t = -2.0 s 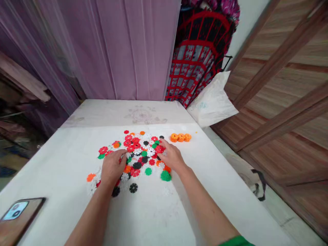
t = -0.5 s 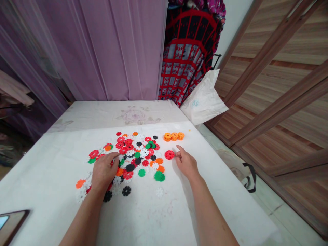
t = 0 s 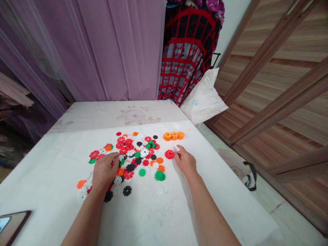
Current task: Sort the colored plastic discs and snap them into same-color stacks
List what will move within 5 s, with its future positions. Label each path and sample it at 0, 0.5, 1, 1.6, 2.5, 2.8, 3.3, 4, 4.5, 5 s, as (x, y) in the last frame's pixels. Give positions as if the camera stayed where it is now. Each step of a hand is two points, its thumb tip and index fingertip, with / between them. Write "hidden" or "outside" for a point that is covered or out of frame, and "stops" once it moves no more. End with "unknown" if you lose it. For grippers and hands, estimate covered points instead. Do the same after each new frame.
red flower-shaped disc: hidden hidden hidden (137, 163) (138, 163) (137, 162) (171, 150) (170, 153) stops
left hand: (118, 158)/(120, 155) (118, 158)/(121, 155) (101, 156)/(106, 151) (104, 155)/(108, 150) (106, 155)/(109, 151) (106, 155)/(109, 151) stops
right hand: (176, 155)/(175, 147) (178, 153)/(176, 145) (145, 159)/(139, 157) (143, 166)/(138, 166) (138, 167)/(137, 162) (142, 160)/(141, 162) (173, 148)/(174, 149) (175, 151)/(173, 152) (174, 152)/(171, 152) (170, 156)/(171, 151)

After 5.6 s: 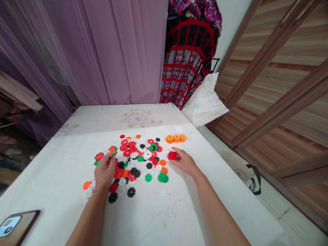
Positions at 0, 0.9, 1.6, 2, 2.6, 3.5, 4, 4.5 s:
red flower-shaped disc: hidden hidden hidden (153, 152) (157, 148) (172, 154) (173, 155) hidden
right hand: (171, 160)/(171, 148) (171, 156)/(171, 147) (152, 156)/(151, 156) (152, 157)/(154, 154) (156, 153)/(156, 148) (173, 158)/(172, 146) (170, 160)/(176, 145) (172, 160)/(178, 149)

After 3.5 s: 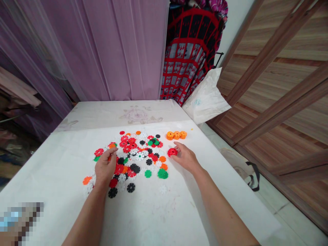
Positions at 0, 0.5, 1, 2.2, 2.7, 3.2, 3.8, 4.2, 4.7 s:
red flower-shaped disc: hidden hidden hidden hidden hidden (160, 157) (153, 162) stops
left hand: (114, 153)/(116, 150) (114, 153)/(116, 150) (114, 153)/(117, 149) (114, 154)/(117, 150) (114, 153)/(117, 149) (114, 154)/(117, 150) (111, 152)/(113, 148) (132, 156)/(133, 153) (153, 167)/(151, 160)
right hand: (173, 155)/(172, 143) (170, 157)/(176, 143) (172, 157)/(178, 146) (171, 154)/(176, 144) (178, 150)/(182, 144) (158, 162)/(158, 147) (179, 143)/(178, 139) (177, 144)/(175, 141) (177, 145)/(174, 143)

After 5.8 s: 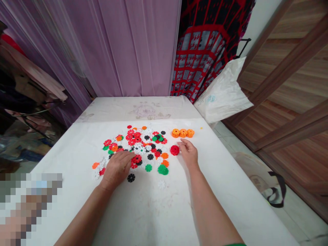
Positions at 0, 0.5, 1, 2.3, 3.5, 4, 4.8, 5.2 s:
left hand: (130, 159)/(135, 156) (104, 157)/(109, 152) (110, 156)/(114, 152) (134, 143)/(134, 147) (117, 149)/(118, 147) (110, 149)/(111, 147) (111, 150)/(112, 148) (112, 150)/(114, 148)
right hand: (179, 143)/(179, 140) (171, 153)/(174, 140) (170, 151)/(175, 140) (182, 144)/(183, 139) (178, 148)/(184, 141) (174, 152)/(179, 142) (174, 152)/(178, 142) (176, 149)/(180, 142)

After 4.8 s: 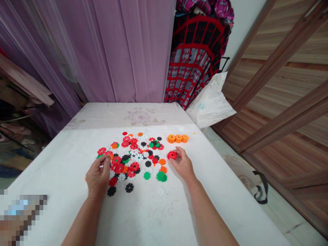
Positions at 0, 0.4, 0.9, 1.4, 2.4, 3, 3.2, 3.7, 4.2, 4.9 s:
red flower-shaped disc: hidden hidden hidden (134, 142) (171, 154) (172, 154) (172, 154) hidden hidden hidden
left hand: (108, 159)/(109, 157) (109, 159)/(110, 157) (138, 147)/(130, 144) (135, 147)/(131, 142) (171, 158)/(173, 140) (159, 153)/(158, 141) (128, 149)/(127, 141) (118, 152)/(117, 144) (119, 149)/(120, 147) (98, 154)/(99, 152)
right hand: (171, 158)/(174, 148) (174, 155)/(177, 148) (175, 154)/(175, 151) (175, 154)/(175, 151) (190, 151)/(187, 149) (181, 153)/(180, 149) (171, 158)/(172, 148) (171, 158)/(171, 150) (173, 155)/(174, 149) (138, 145)/(135, 141)

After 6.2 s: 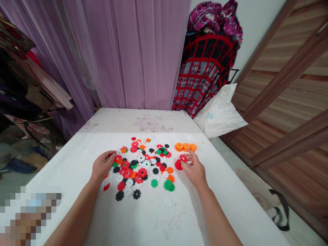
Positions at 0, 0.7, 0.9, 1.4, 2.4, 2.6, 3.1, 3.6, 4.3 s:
stack of red discs: (179, 165) (181, 165) (181, 164) (180, 165) (181, 164) (181, 164) (181, 164) (181, 164) (190, 159)
right hand: (182, 161)/(186, 151) (181, 166)/(183, 154) (181, 166)/(183, 154) (182, 165)/(184, 155) (179, 166)/(182, 155) (179, 165)/(183, 154) (177, 167)/(183, 155) (177, 167)/(182, 155) (186, 160)/(194, 150)

